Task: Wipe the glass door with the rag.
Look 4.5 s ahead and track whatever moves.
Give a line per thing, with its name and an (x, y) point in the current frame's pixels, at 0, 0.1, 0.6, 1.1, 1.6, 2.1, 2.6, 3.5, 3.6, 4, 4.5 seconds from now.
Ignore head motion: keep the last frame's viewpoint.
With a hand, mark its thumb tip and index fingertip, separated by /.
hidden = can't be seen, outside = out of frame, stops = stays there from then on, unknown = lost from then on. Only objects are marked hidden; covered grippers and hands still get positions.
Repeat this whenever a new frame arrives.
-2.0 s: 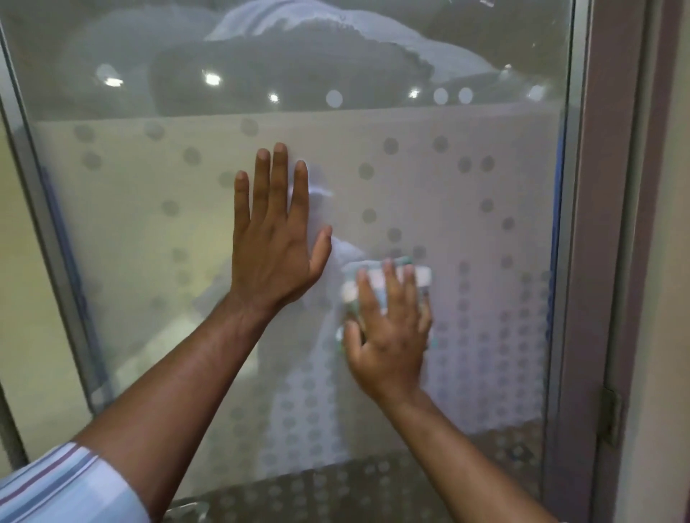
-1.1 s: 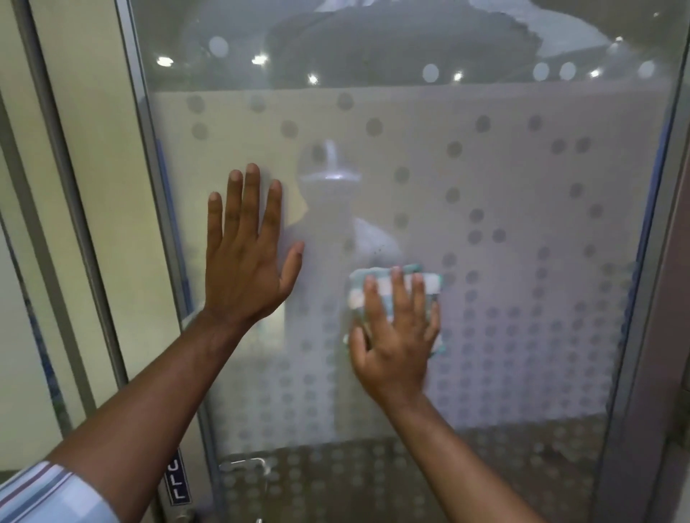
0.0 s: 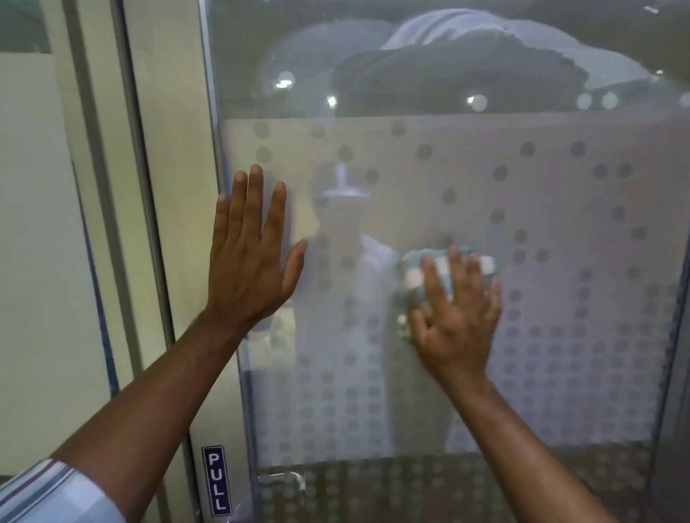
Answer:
green and white striped rag: (444, 285) (475, 249) (358, 296) (367, 236) (339, 236) (297, 158) (346, 290) (596, 293) (619, 279) (653, 158) (519, 116)
left hand: (294, 237)/(266, 183) (285, 239)/(258, 186) (284, 244)/(261, 190) (271, 233)/(248, 180) (254, 226)/(228, 175) (257, 227)/(225, 175) (310, 251)/(273, 193) (394, 275)/(360, 221) (399, 276)/(365, 221) (399, 273)/(369, 219) (377, 259)/(341, 206)
right hand: (426, 295)/(442, 250) (453, 267)/(480, 224) (336, 317)/(335, 274) (341, 249)/(360, 199) (316, 241)/(319, 195) (270, 178)/(269, 124) (303, 308)/(309, 273) (576, 306)/(604, 265) (609, 280)/(642, 244) (638, 160)/(681, 116) (489, 126)/(512, 68)

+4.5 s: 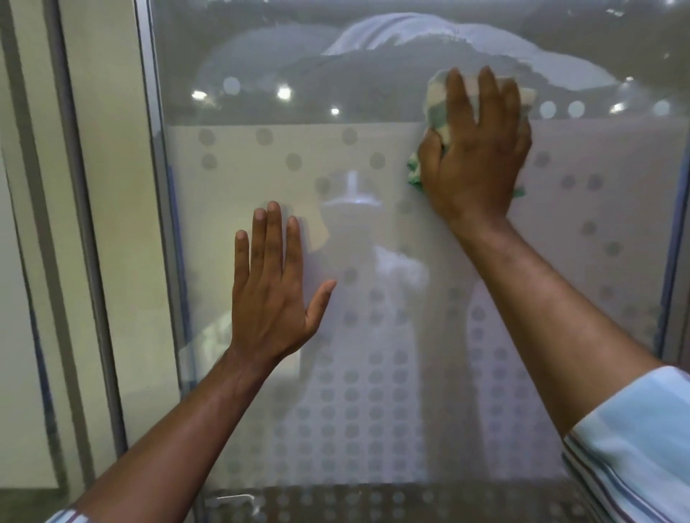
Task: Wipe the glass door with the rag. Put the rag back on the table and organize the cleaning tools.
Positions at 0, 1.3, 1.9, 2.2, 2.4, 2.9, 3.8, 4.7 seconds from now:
green and white striped rag: (469, 124) (314, 327) (309, 383) (275, 465) outside outside hidden hidden
left hand: (325, 272)/(284, 217) (235, 316)/(200, 256) (230, 418)/(206, 336) outside/(214, 501) outside unknown
right hand: (437, 134)/(460, 73) (277, 346)/(264, 307) (286, 383)/(301, 344) (251, 493)/(267, 460) outside unknown

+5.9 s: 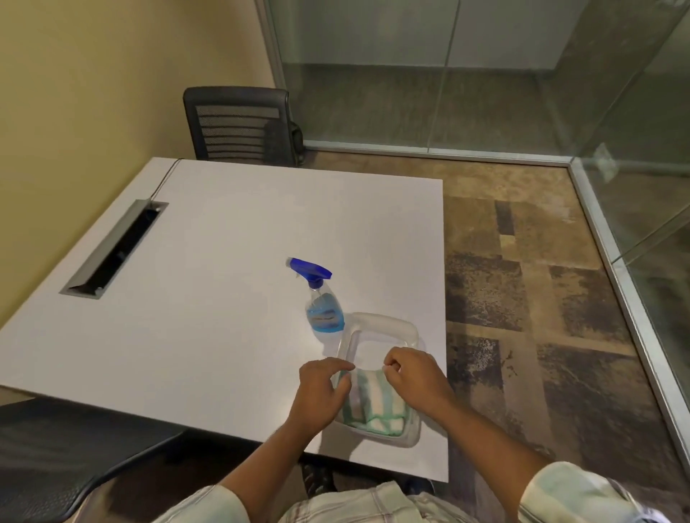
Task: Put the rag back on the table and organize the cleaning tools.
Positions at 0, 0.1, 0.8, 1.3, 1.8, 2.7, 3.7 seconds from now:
blue spray bottle: (320, 302) (320, 302) (326, 302) (324, 272) (373, 292) (379, 328) (383, 323)
left hand: (346, 371)/(352, 366) (337, 363)/(345, 358) (316, 311)/(316, 299) (316, 280)/(315, 265) (364, 307)/(367, 287) (339, 348)/(349, 339) (356, 358)/(343, 342)
right hand: (386, 363)/(385, 366) (371, 353)/(373, 352) (323, 307)/(331, 288) (325, 279)/(327, 259) (371, 295)/(378, 274) (384, 333)/(389, 315) (417, 360)/(416, 351)

